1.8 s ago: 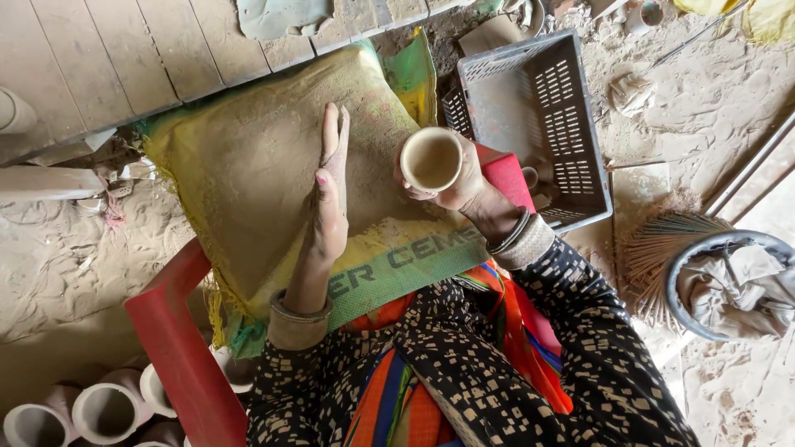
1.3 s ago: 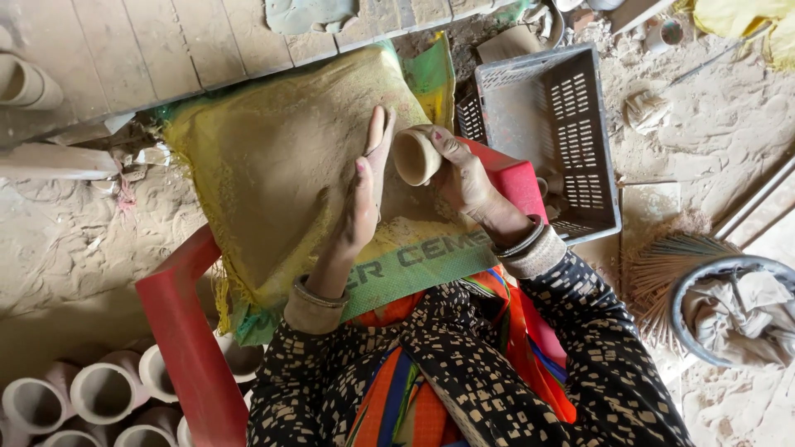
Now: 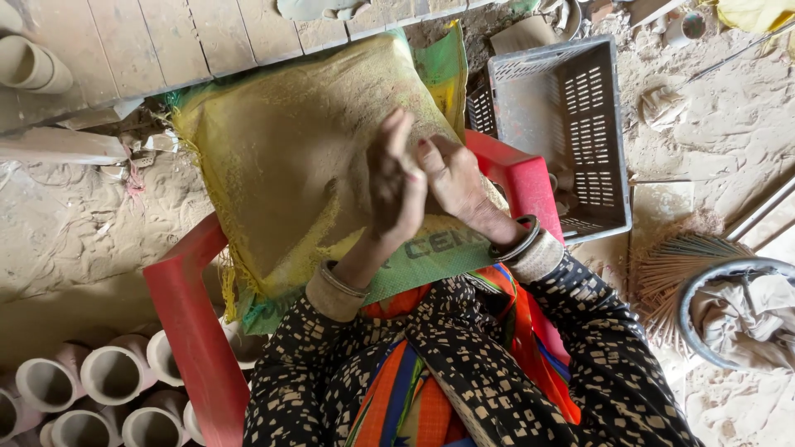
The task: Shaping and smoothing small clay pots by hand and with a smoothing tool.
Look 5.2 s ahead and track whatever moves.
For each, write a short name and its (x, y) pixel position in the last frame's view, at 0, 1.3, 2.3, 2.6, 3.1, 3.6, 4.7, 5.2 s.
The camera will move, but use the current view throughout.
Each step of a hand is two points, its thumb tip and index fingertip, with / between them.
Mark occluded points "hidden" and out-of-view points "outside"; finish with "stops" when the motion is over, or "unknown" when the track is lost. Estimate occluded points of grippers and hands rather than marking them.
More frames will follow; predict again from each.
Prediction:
small clay cup: (424, 161) (408, 177) (408, 185) (425, 188) (417, 196) (401, 220) hidden hidden
piece of sandpaper: hidden (388, 175) (399, 201) hidden hidden hidden hidden hidden
left hand: (396, 152)/(395, 110) (399, 159)/(405, 120) (384, 129)/(413, 120) (420, 161)/(409, 120) (411, 138)/(426, 128) (417, 148)/(446, 163) (423, 185)/(428, 157) (404, 149)/(412, 128)
right hand: (423, 147)/(422, 151) (405, 214)/(409, 148) (408, 181)/(414, 150) (415, 172)/(412, 165) (415, 183)/(414, 171) (404, 218)/(395, 189) (405, 191)/(410, 182) (407, 187)/(399, 164)

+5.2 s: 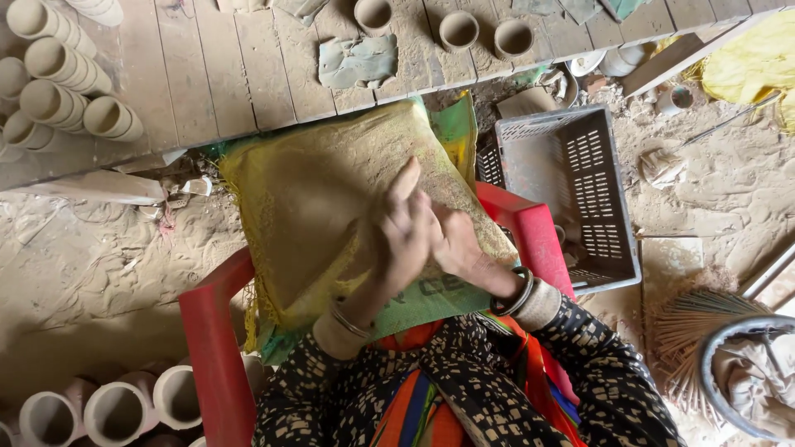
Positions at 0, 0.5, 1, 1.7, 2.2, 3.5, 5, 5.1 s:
small clay cup: hidden (414, 255) (473, 198) (467, 193) (462, 190) (453, 210) (462, 198) (461, 197)
piece of sandpaper: hidden (435, 205) (384, 205) (391, 203) (396, 201) hidden (416, 182) hidden
left hand: (420, 193)/(427, 176) (395, 173)/(412, 165) (354, 175)/(376, 162) (473, 209)/(468, 159) (370, 173)/(375, 130) (456, 206)/(447, 163) (420, 206)/(411, 159) (435, 217)/(424, 166)
right hand: (422, 227)/(414, 207) (419, 242)/(415, 223) (488, 165)/(447, 194) (454, 188)/(429, 196) (477, 157)/(443, 166) (450, 187)/(434, 183) (473, 165)/(437, 183) (473, 166)/(440, 176)

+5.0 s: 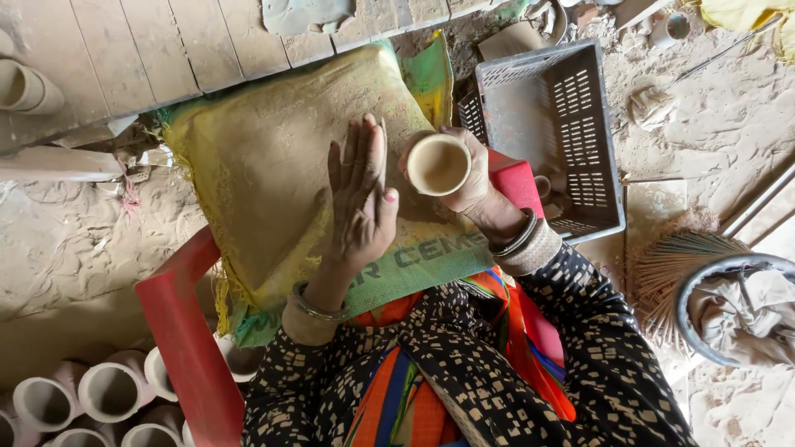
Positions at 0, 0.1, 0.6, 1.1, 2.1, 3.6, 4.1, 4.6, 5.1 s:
small clay cup: (439, 165) (438, 163) (451, 163) (429, 191) (439, 171) hidden hidden hidden (427, 177)
piece of sandpaper: (383, 155) hidden hidden hidden (355, 153) hidden hidden hidden (351, 166)
left hand: (388, 183)/(375, 127) (406, 193)/(390, 136) (446, 196)/(439, 140) (433, 157)/(415, 96) (320, 138)/(349, 85) (432, 181)/(426, 129) (418, 168)/(405, 105) (423, 144)/(406, 97) (325, 145)/(329, 93)
right hand: (449, 127)/(411, 150) (451, 128)/(414, 141) (449, 158)/(427, 137) (438, 158)/(423, 164) (456, 132)/(410, 162) (424, 159)/(413, 156) (422, 164)/(416, 156) (418, 163)/(409, 162) (441, 142)/(404, 160)

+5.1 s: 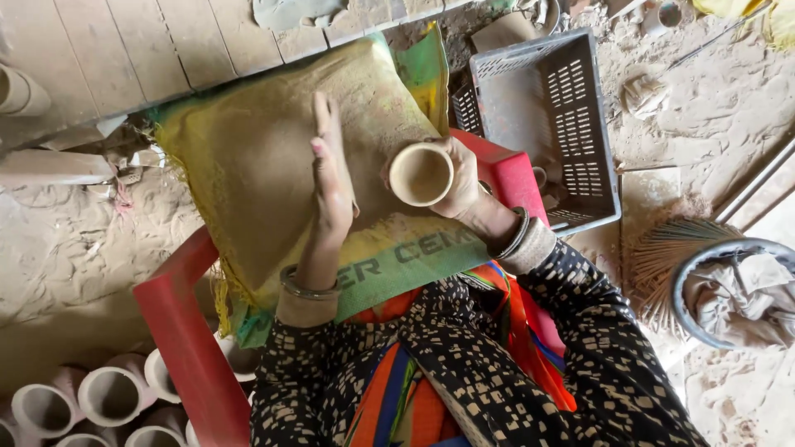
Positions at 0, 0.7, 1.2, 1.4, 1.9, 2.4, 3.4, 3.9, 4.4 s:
small clay cup: (421, 175) (422, 195) (433, 201) (443, 178) (421, 206) (427, 145) (441, 180) (412, 211) (432, 186)
piece of sandpaper: (344, 168) hidden hidden hidden hidden (387, 159) hidden hidden hidden
left hand: (317, 148)/(320, 95) (427, 157)/(414, 97) (439, 170)/(440, 110) (444, 173)/(442, 111) (408, 130)/(412, 67) (354, 147)/(385, 91) (436, 195)/(433, 137) (422, 158)/(413, 102) (335, 195)/(355, 115)
right hand: (433, 139)/(397, 159) (426, 161)/(412, 168) (427, 166)/(419, 144) (434, 155)/(423, 146) (444, 143)/(416, 149) (454, 117)/(415, 123) (437, 156)/(409, 152) (404, 195)/(402, 184) (442, 148)/(407, 167)

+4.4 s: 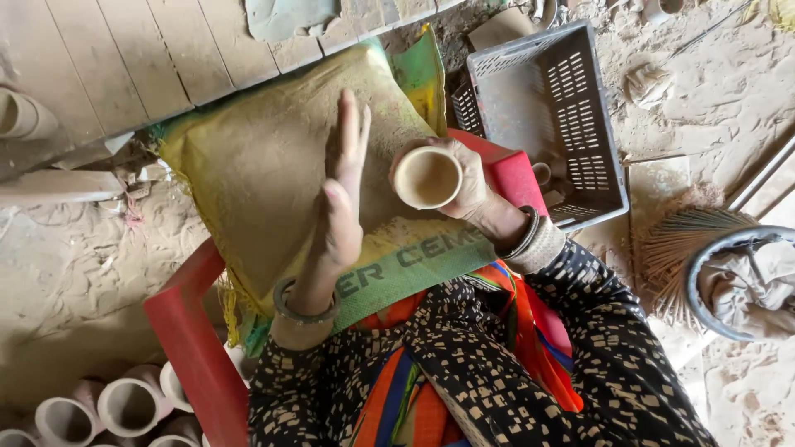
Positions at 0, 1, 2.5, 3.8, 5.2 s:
small clay cup: (429, 178) hidden (441, 153) (483, 110) (410, 147)
piece of sandpaper: hidden hidden (361, 174) (345, 154) (134, 201)
left hand: (329, 188)/(348, 107) (380, 149)/(384, 109) (318, 135)/(344, 109) (298, 131)/(323, 95) (62, 214)/(97, 176)
right hand: (438, 139)/(404, 159) (409, 172)/(405, 169) (461, 111)/(412, 147) (510, 96)/(480, 78) (425, 79)/(387, 118)

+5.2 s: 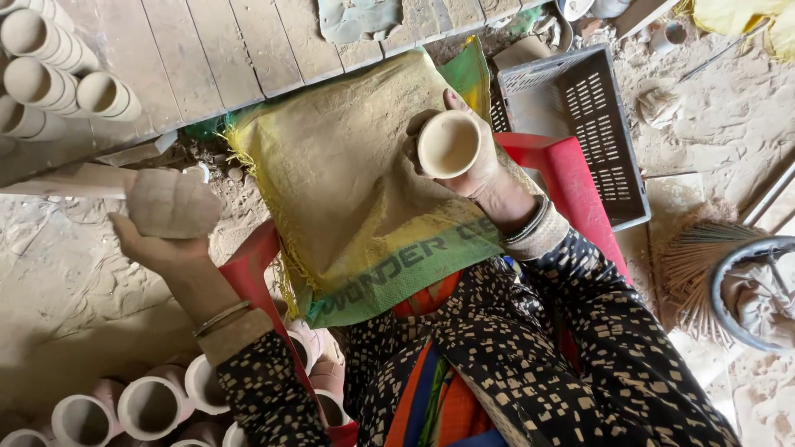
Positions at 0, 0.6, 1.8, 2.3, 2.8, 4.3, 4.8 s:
small clay cup: (448, 144) (312, 92) (68, 124) (86, 115) stops
piece of sandpaper: (171, 204) (241, 217) (260, 231) (253, 233) (243, 231) (270, 236) (317, 224)
small clay cup: hidden hidden outside outside outside (430, 103) (418, 144)
left hand: (107, 213)/(140, 179) (184, 216)/(210, 183) (213, 231)/(248, 200) (205, 232)/(242, 201) (190, 225)/(226, 202) (216, 227)/(250, 195) (270, 219)/(302, 171)
right hand: (453, 89)/(417, 125) (374, 52)/(345, 88) (137, 106)/(141, 104) (174, 109)/(172, 94) (391, 13)/outside (454, 73)/(391, 72) (437, 114)/(394, 127)

